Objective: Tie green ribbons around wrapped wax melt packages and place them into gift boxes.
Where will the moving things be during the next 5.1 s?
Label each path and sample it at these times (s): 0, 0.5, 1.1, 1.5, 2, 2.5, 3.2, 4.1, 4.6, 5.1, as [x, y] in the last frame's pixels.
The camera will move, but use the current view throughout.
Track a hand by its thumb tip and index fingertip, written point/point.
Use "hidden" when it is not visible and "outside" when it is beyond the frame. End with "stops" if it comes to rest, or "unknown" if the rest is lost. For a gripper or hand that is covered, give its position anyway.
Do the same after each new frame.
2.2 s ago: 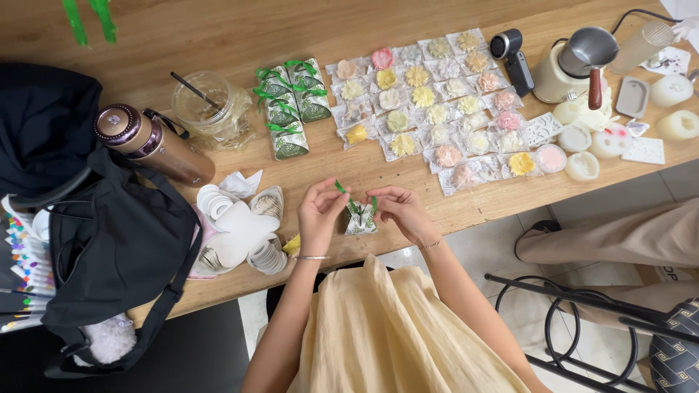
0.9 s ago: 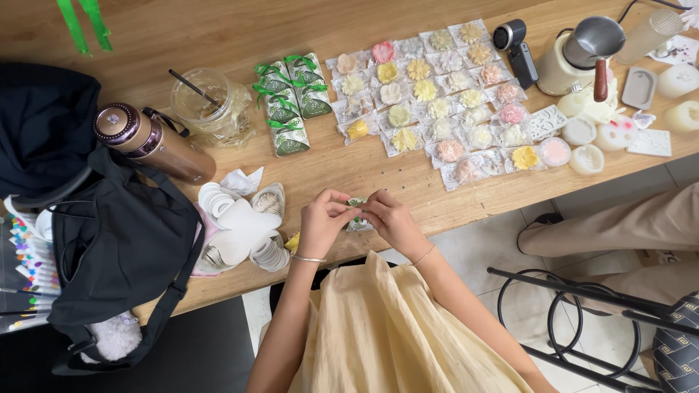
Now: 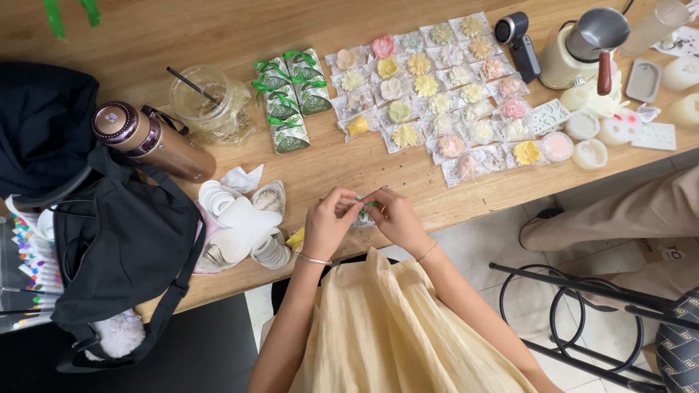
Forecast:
left hand: [360, 205]/[353, 198] [353, 200]/[352, 193] [324, 197]/[319, 193] [304, 207]/[302, 205] [306, 202]/[303, 196] [350, 208]/[351, 204] [343, 209]/[340, 210] [334, 199]/[340, 197] [340, 199]/[345, 194] [345, 201]/[347, 197]
right hand: [367, 208]/[365, 203] [377, 202]/[378, 193] [404, 206]/[409, 212] [419, 199]/[429, 203] [416, 205]/[422, 199] [362, 212]/[362, 208] [373, 205]/[369, 203] [362, 192]/[360, 198] [362, 191]/[356, 187] [357, 197]/[352, 192]

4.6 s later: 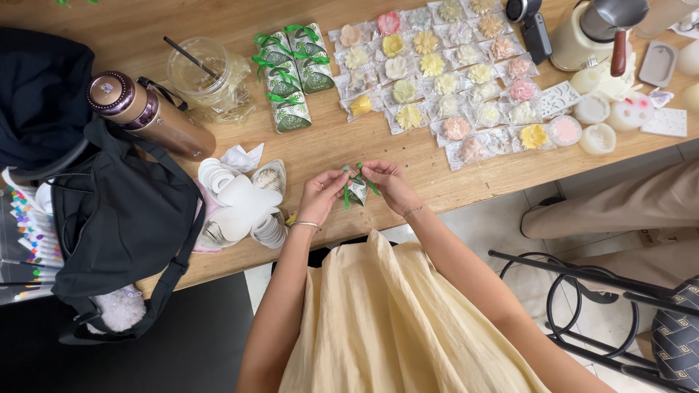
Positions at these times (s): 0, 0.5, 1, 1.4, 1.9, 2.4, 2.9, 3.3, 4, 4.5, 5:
left hand: [343, 178]/[349, 173] [348, 180]/[349, 176] [352, 181]/[345, 176] [355, 183]/[350, 166] [349, 173]/[344, 169] [349, 177]/[347, 174] [349, 184]/[348, 184] [350, 187]/[351, 189] [345, 193]/[344, 186] [334, 199]/[329, 192] [340, 193]/[331, 188]
right hand: [366, 170]/[360, 166] [360, 177]/[355, 171] [361, 176]/[358, 170] [359, 178]/[355, 174] [353, 179]/[359, 168] [355, 177]/[361, 170] [373, 172]/[373, 162] [358, 191]/[360, 189] [362, 192]/[369, 191] [369, 190]/[375, 190] [380, 183]/[382, 184]

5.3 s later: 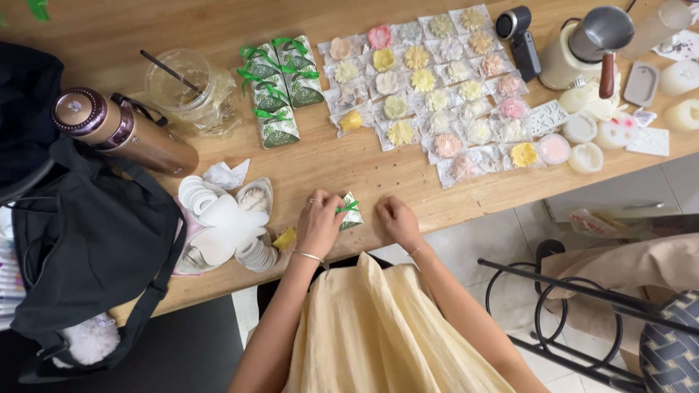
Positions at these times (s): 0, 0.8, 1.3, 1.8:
small green and white gift box with green ribbon: [346, 213] [318, 102] [318, 98] [304, 110]
left hand: [347, 214]/[340, 205] [319, 96]/[319, 91] [314, 97]/[318, 87] [321, 197]/[317, 181]
right hand: [380, 207]/[384, 207] [367, 224]/[379, 196] [367, 224]/[379, 197] [359, 220]/[374, 202]

